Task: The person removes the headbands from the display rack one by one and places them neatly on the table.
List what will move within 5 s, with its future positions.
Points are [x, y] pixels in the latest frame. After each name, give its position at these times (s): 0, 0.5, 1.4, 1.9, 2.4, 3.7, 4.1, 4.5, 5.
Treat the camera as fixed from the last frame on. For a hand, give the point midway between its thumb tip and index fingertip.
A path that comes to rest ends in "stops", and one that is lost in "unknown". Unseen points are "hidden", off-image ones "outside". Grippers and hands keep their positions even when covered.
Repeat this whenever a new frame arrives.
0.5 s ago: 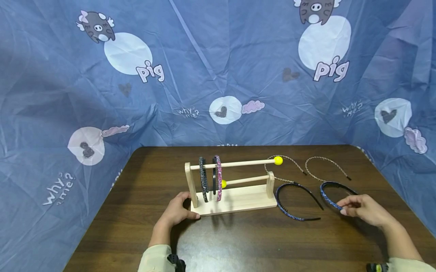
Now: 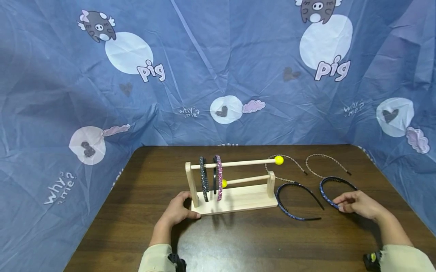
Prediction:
right hand: [329, 203] [328, 199] [322, 193] [309, 187] [291, 185] [248, 195] [239, 198] [231, 196] [223, 192]

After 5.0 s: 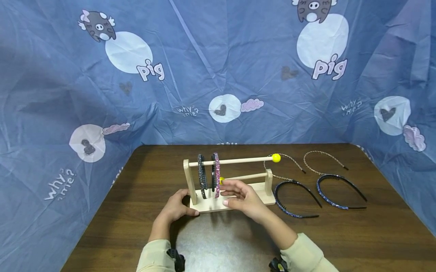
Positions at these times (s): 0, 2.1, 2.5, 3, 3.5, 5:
pink sparkly headband: [217, 174] [239, 152] [256, 147] [276, 146] [296, 146] [336, 157]
right hand: [221, 189] [239, 175] [253, 171] [270, 169] [286, 168] [323, 175]

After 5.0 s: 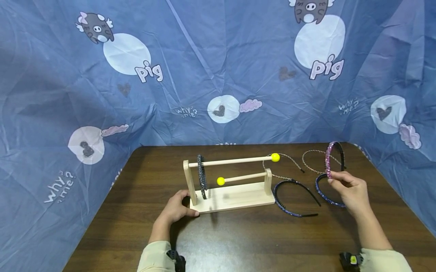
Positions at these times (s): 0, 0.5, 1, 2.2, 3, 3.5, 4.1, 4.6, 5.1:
pink sparkly headband: [334, 156] [347, 161] [357, 164] [361, 171] [363, 174] stops
right hand: [321, 174] [334, 177] [343, 178] [350, 180] [348, 180] [346, 175] [319, 173] [291, 177] [262, 183]

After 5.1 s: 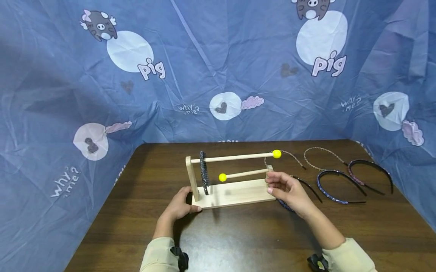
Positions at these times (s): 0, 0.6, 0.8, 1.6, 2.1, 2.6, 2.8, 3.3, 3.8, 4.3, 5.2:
dark grey sparkly headband: [204, 172] [204, 172] [204, 172] [204, 172] [207, 167] [220, 159] [226, 155] [241, 150] [261, 145] [273, 143] [309, 151]
right hand: [263, 180] [239, 183] [228, 187] [205, 191] [211, 186] [224, 179] [228, 177] [240, 174] [258, 169] [269, 167] [298, 172]

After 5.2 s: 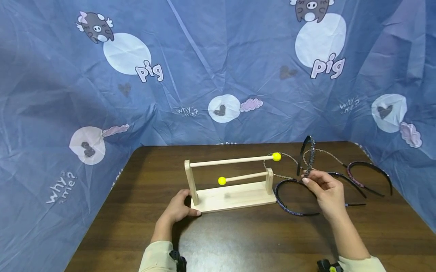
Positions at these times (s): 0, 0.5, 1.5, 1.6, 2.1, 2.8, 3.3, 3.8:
dark grey sparkly headband: [309, 153] [320, 172] [360, 184] [363, 185] [375, 192] [383, 209] stops
right hand: [299, 175] [311, 185] [345, 200] [348, 201] [363, 208] [373, 219] [371, 221] [367, 216]

